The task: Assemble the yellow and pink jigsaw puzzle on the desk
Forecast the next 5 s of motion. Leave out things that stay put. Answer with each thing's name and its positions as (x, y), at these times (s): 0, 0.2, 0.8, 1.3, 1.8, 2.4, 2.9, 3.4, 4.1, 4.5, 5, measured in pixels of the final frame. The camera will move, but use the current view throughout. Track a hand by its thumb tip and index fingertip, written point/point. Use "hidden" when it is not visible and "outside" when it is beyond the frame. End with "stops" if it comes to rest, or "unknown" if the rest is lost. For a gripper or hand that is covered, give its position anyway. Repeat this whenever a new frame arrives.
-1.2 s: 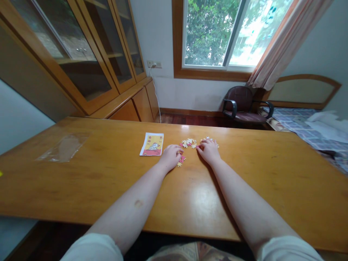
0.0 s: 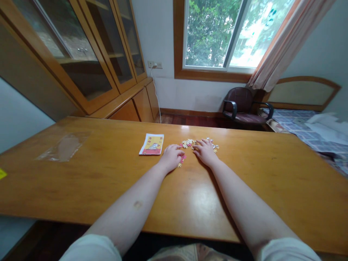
yellow puzzle piece: (193, 147) (193, 148) (189, 152) (187, 153) (184, 155) (184, 155) (184, 155) (184, 155) (184, 155) hidden hidden
yellow puzzle piece: hidden hidden hidden hidden hidden hidden hidden (197, 147) (193, 151) (189, 153) (186, 153)
right hand: (194, 151)/(192, 148) (194, 151)/(193, 150) (192, 151)/(191, 152) (198, 149)/(192, 148) (202, 147)/(198, 149) (208, 144)/(204, 140) (196, 150)/(195, 143) (198, 147)/(196, 147) (200, 147)/(198, 145) (195, 153)/(190, 154) (186, 158)/(185, 147)

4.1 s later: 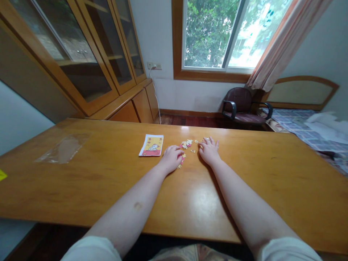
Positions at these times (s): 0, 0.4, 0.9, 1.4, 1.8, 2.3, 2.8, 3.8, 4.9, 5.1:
yellow puzzle piece: (193, 152) (189, 154) (186, 154) (186, 155) (186, 155) (186, 155) (186, 155) hidden hidden hidden
pink puzzle piece: hidden hidden hidden hidden (193, 149) (193, 149) (192, 151) (185, 159) hidden hidden
right hand: (200, 148)/(198, 146) (195, 154)/(190, 155) (186, 158)/(185, 147) (192, 154)/(189, 153) (196, 151)/(192, 152) (191, 153)/(193, 155) (192, 153)/(195, 155) (194, 152)/(190, 154) (201, 146)/(198, 146) (199, 149)/(196, 148)

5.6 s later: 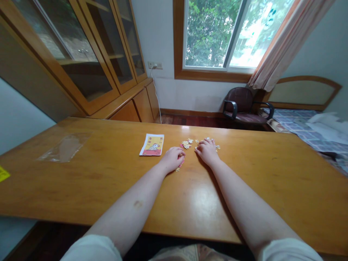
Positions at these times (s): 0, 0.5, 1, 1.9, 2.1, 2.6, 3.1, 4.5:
yellow puzzle piece: (196, 148) (194, 151) (190, 155) (186, 157) stops
right hand: (196, 150)/(197, 151) (196, 149)/(196, 152) (194, 150)/(194, 155) (187, 158)/(184, 150) (187, 157)/(185, 149) (194, 148)/(193, 149) (196, 147)/(193, 146) (193, 153)/(187, 151)

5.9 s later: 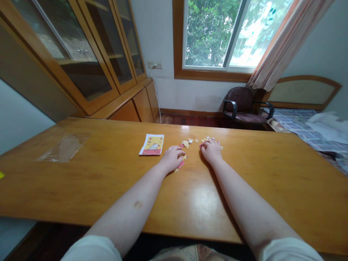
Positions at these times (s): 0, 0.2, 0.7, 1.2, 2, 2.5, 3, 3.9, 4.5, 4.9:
yellow puzzle piece: hidden hidden hidden hidden (195, 146) (188, 156) stops
right hand: (203, 146)/(200, 148) (202, 145)/(200, 144) (191, 151)/(192, 141) (191, 144)/(188, 141) (198, 145)/(196, 147) (190, 154)/(190, 156) (190, 151)/(189, 154) (194, 146)/(194, 148) (188, 152)/(185, 154) (186, 154)/(183, 148)

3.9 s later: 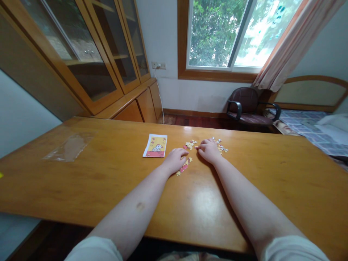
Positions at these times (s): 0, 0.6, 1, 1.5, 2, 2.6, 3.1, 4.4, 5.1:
right hand: (198, 148)/(197, 150) (192, 154)/(189, 156) (190, 156)/(186, 150) (192, 153)/(189, 148) (193, 151)/(192, 152) (196, 149)/(196, 151) (199, 147)/(196, 148) (193, 152)/(196, 153) (193, 154)/(189, 155)

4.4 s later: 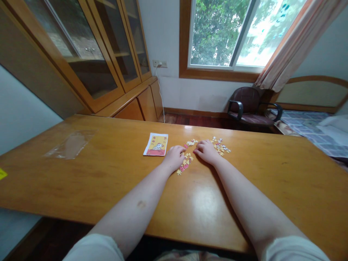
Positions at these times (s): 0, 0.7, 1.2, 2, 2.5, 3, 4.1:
left hand: (182, 155)/(187, 151) (183, 156)/(189, 150) (185, 156)/(188, 152) (183, 156)/(188, 152) (185, 157)/(190, 152) (184, 157)/(189, 152) (191, 160)/(192, 153)
right hand: (194, 151)/(197, 152) (194, 153)/(190, 154) (189, 155)/(188, 146) (198, 150)/(194, 151) (193, 152)/(189, 148) (193, 150)/(192, 150) (194, 152)/(192, 150)

